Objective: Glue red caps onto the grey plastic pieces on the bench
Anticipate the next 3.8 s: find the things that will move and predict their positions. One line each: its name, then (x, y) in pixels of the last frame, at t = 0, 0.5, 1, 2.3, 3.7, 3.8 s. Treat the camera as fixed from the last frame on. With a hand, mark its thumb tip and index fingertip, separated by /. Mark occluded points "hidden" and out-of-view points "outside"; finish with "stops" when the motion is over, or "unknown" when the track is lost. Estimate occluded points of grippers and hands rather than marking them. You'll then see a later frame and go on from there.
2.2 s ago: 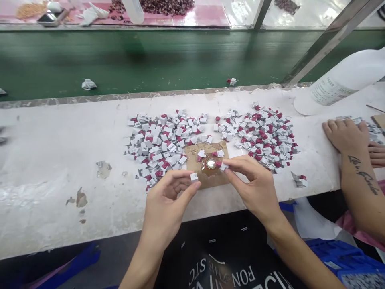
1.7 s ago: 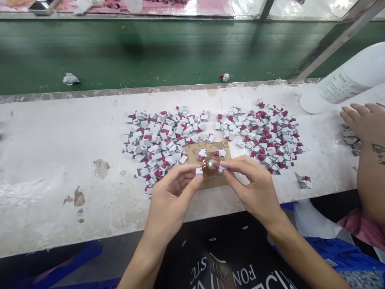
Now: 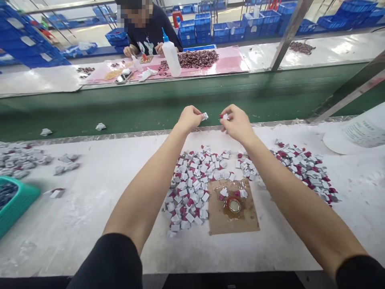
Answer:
small grey plastic piece: (205, 116) (194, 119) stops
grey plastic piece with red cap: (225, 117) (269, 207) (264, 202) (263, 197) (260, 193) (260, 192)
left hand: (204, 120)/(201, 117) (186, 127)/(191, 130) (173, 167)/(175, 161) (155, 180)/(163, 173) (155, 137)/(147, 134) (157, 142)/(149, 138)
right hand: (221, 119)/(220, 120) (267, 211)/(263, 201) (266, 208)/(260, 206) (268, 203)/(259, 198) unknown

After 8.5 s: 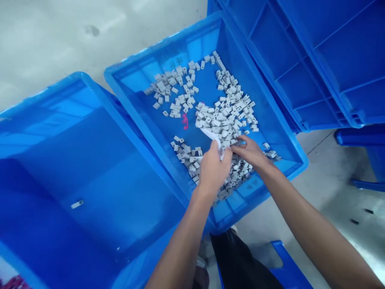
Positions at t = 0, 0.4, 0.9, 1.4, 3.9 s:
white liner sheet: (214, 138) (231, 168) (228, 171) (228, 180) hidden
left hand: (225, 148)/(225, 149) (263, 182)/(266, 185) (228, 174)/(228, 170) (177, 104)/(154, 100) unknown
right hand: (229, 147)/(232, 140) (261, 156)/(258, 152) (223, 139)/(237, 123) (230, 112)/(248, 107) unknown

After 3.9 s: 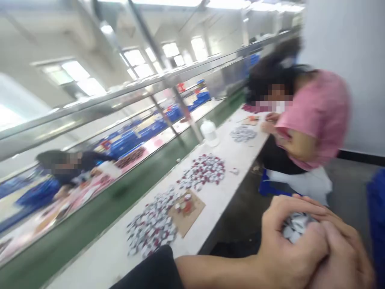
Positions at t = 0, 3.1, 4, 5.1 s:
left hand: (324, 225)/(342, 216) outside unknown

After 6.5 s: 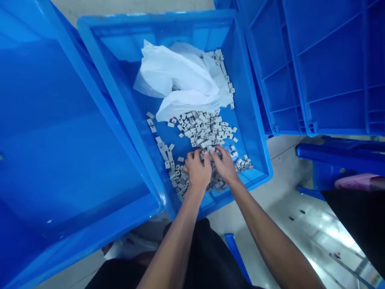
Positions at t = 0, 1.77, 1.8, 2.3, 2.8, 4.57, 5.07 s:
handful of grey plastic pieces: (209, 155) (230, 162) (238, 161) hidden hidden hidden hidden
left hand: (202, 155)/(201, 153) (233, 152)/(230, 143) (243, 152)/(234, 142) unknown

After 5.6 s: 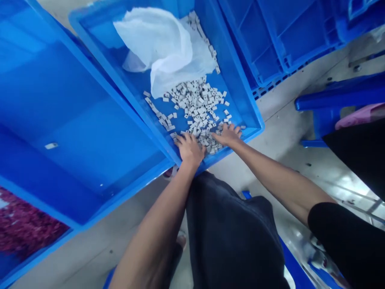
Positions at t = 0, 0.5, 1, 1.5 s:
handful of grey plastic pieces: (208, 142) (201, 143) (199, 143) (193, 146)
left hand: (201, 146)/(191, 136) (196, 141)/(194, 140) (192, 140)/(190, 137) unknown
right hand: (213, 132)/(219, 128) (198, 138)/(203, 136) unknown

